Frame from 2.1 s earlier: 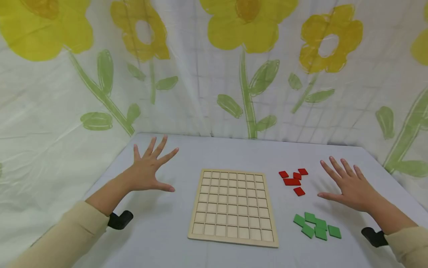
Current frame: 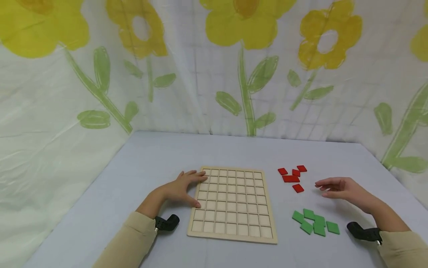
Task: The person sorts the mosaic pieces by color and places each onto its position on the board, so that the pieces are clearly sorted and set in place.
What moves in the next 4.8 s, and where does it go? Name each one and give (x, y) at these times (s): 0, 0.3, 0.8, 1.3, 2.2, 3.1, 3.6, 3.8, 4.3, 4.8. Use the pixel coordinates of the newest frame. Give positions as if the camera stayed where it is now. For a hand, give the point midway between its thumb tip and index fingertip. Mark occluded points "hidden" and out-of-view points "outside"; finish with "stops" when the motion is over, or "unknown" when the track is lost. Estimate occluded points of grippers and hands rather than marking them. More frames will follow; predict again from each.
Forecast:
red square mosaic tile: (298, 188) (298, 188) (298, 188) (299, 189) (299, 188) (278, 176) (261, 173) (254, 173) (236, 172) (219, 178)
right hand: (317, 189) (306, 185) (297, 188) (298, 190) (298, 189) (278, 179) (260, 176) (253, 176) (235, 175) (218, 180)

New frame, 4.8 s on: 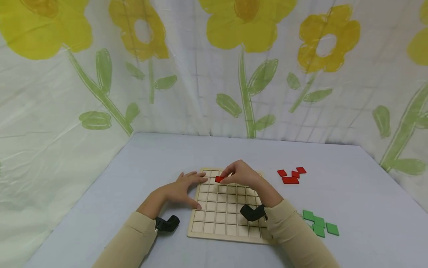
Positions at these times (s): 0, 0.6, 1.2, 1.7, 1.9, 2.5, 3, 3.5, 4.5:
red square mosaic tile: (219, 179) (206, 184) (204, 186) stops
right hand: (218, 181) (204, 186) (202, 187) (202, 188) (202, 188) (204, 187) (221, 178) (243, 171) (284, 170)

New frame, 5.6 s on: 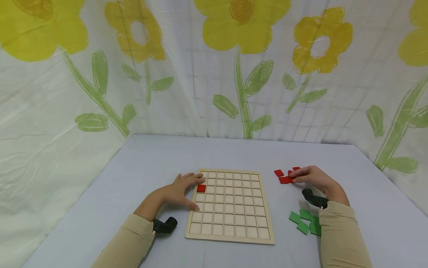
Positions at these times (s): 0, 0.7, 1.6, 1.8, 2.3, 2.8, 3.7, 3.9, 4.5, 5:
red square mosaic tile: (290, 179) (291, 178) (292, 180) (292, 180) (294, 180) (293, 179) (269, 175) (265, 175) (247, 175) (236, 175)
right hand: (288, 179) (288, 178) (288, 180) (289, 180) (291, 183) (290, 181) (268, 177) (263, 177) (245, 177) (234, 176)

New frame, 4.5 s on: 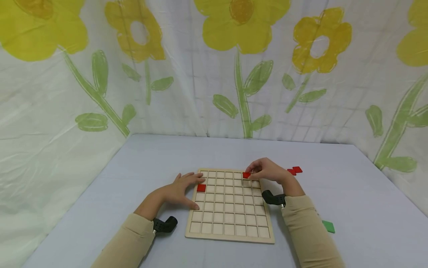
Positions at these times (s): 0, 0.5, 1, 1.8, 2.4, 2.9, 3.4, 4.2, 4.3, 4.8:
red square mosaic tile: (247, 175) (236, 175) (222, 178) (212, 183) (211, 187) stops
right hand: (245, 177) (234, 176) (220, 180) (209, 184) (208, 188) (208, 189) (208, 189) (223, 180) (226, 179) (249, 172)

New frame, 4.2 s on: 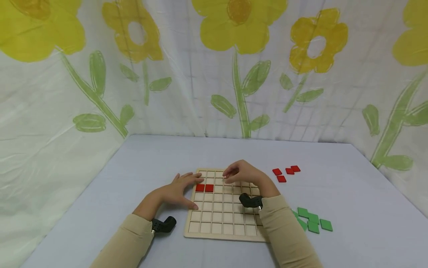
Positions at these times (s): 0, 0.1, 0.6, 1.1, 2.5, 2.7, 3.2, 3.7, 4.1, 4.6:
right hand: (221, 180) (225, 179) (247, 171) (263, 170) (280, 178) stops

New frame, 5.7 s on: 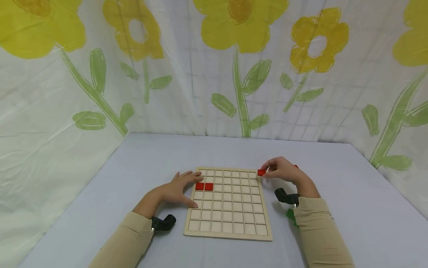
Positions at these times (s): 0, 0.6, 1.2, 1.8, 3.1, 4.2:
red square mosaic tile: (261, 173) (246, 174) (230, 176) (220, 178) (218, 186) (218, 187)
right hand: (260, 175) (244, 176) (228, 178) (217, 180) (215, 188) (218, 184)

